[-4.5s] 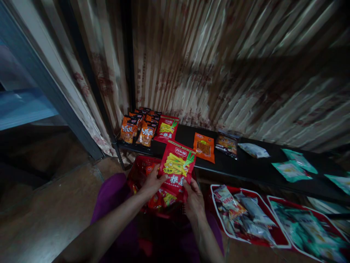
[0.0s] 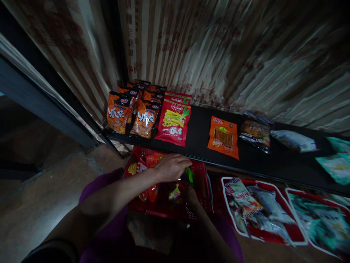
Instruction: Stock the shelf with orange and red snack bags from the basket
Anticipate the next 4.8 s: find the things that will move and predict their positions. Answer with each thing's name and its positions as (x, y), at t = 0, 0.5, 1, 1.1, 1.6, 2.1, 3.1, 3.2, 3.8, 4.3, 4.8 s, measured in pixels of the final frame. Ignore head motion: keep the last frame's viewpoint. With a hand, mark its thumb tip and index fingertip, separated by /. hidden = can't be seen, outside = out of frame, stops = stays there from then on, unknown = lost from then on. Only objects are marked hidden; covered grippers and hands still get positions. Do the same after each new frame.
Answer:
red snack bag with yellow sticks picture: (174, 192) (174, 183) (177, 190) (182, 201) hidden hidden hidden hidden hidden hidden hidden
left hand: (183, 167)/(192, 165) (169, 190)/(172, 188) (159, 170)/(158, 173) (159, 172)/(162, 173) (175, 221)/(187, 187) (171, 227)/(194, 208) (151, 217)/(155, 203) (152, 214)/(154, 202) outside/(173, 242) outside outside
right hand: (181, 185)/(179, 182) (177, 185)/(177, 182) (183, 186)/(182, 187) (188, 188)/(185, 187) (241, 236)/(232, 214) outside/(249, 259) outside/(210, 247) outside/(215, 251) outside outside outside

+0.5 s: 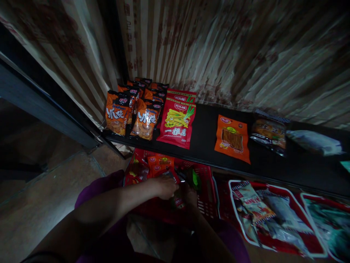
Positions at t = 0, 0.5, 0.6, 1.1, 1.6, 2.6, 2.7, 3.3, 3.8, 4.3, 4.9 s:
red snack bag with yellow sticks picture: (177, 193) (181, 206) (187, 226) hidden hidden hidden hidden hidden hidden hidden hidden
left hand: (172, 196)/(175, 193) (161, 174)/(160, 177) (161, 177)/(164, 176) (179, 235)/(192, 198) (174, 251)/(201, 230) (149, 245)/(155, 221) (151, 241)/(154, 219) outside outside outside outside
right hand: (181, 188)/(180, 185) (187, 191)/(186, 192) (193, 195)/(190, 193) outside/(249, 237) unknown

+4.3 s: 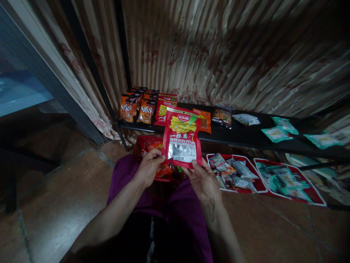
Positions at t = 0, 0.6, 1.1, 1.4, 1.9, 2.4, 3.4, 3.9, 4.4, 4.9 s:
red snack bag with yellow sticks picture: (183, 137) (176, 141) (175, 145) (177, 146) (176, 147) (176, 149) (174, 153) (174, 152) (176, 156) (177, 157)
left hand: (168, 157)/(162, 157) (171, 151)/(168, 145) (169, 154)/(166, 148) (169, 156)/(166, 150) (167, 150)/(164, 148) (162, 147)/(159, 152) (160, 134)/(160, 139) (160, 136)/(158, 141) (163, 142)/(161, 146) (164, 144)/(162, 146)
right hand: (192, 160)/(197, 155) (187, 164)/(191, 159) (191, 156)/(191, 152) (189, 152)/(191, 152) (189, 153)/(192, 153) (189, 153)/(191, 153) (189, 158)/(190, 155) (190, 158)/(189, 155) (195, 142)/(196, 141) (196, 142)/(197, 141)

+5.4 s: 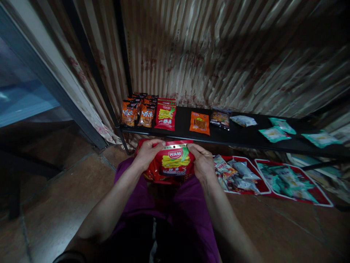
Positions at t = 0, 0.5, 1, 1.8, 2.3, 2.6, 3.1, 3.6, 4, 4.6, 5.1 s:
red snack bag with yellow sticks picture: (174, 161) (169, 153) (166, 152) (169, 151) (178, 150) (170, 150) (165, 149) (171, 165) (172, 164) (169, 158) (170, 152)
left hand: (167, 143)/(166, 145) (157, 136)/(158, 136) (148, 132)/(149, 133) (157, 135)/(152, 134) (161, 136)/(164, 134) (161, 136)/(169, 136) (153, 137)/(164, 137) (162, 147)/(171, 151) (162, 148)/(170, 151) (158, 146)/(162, 146) (160, 146)/(163, 145)
right hand: (188, 145)/(188, 144) (189, 162)/(182, 160) (191, 164)/(192, 161) (191, 165)/(191, 165) (189, 167)/(188, 160) (183, 176)/(174, 166) (173, 179)/(167, 168) (187, 143)/(184, 144) (186, 141)/(187, 144) (186, 150)/(184, 151) (184, 156)/(185, 154)

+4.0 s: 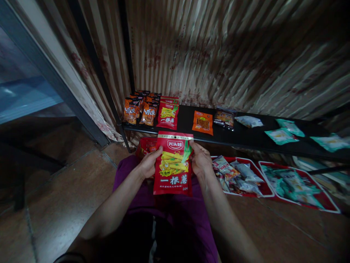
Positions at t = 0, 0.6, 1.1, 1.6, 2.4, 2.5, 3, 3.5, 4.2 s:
red snack bag with yellow sticks picture: (173, 164) (171, 158) (171, 152) (173, 150) (169, 142) (170, 142) (169, 143) (168, 142) (166, 156)
left hand: (164, 147)/(172, 150) (160, 145)/(164, 145) (161, 145)/(165, 145) (164, 148)/(165, 149) (159, 142)/(160, 142) (159, 143)/(160, 143) (158, 144)/(159, 144) (157, 143)/(157, 143) (159, 152)/(160, 154)
right hand: (189, 141)/(189, 144) (188, 150)/(186, 151) (186, 156)/(187, 154) (188, 154)/(189, 152) (177, 163)/(181, 162) (174, 164)/(181, 165) (178, 161)/(180, 166) (180, 162)/(184, 160) (175, 178)/(178, 177)

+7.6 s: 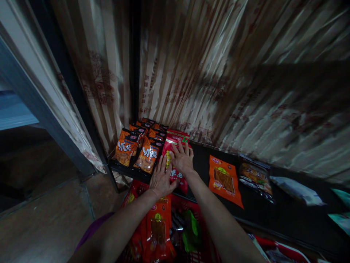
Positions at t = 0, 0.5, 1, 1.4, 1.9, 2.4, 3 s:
right hand: (171, 152)/(173, 145) (169, 151)/(172, 145) (165, 149)/(170, 141) (165, 148)/(169, 141) (185, 167)/(188, 160) (181, 168)/(185, 161) (183, 166)/(189, 161)

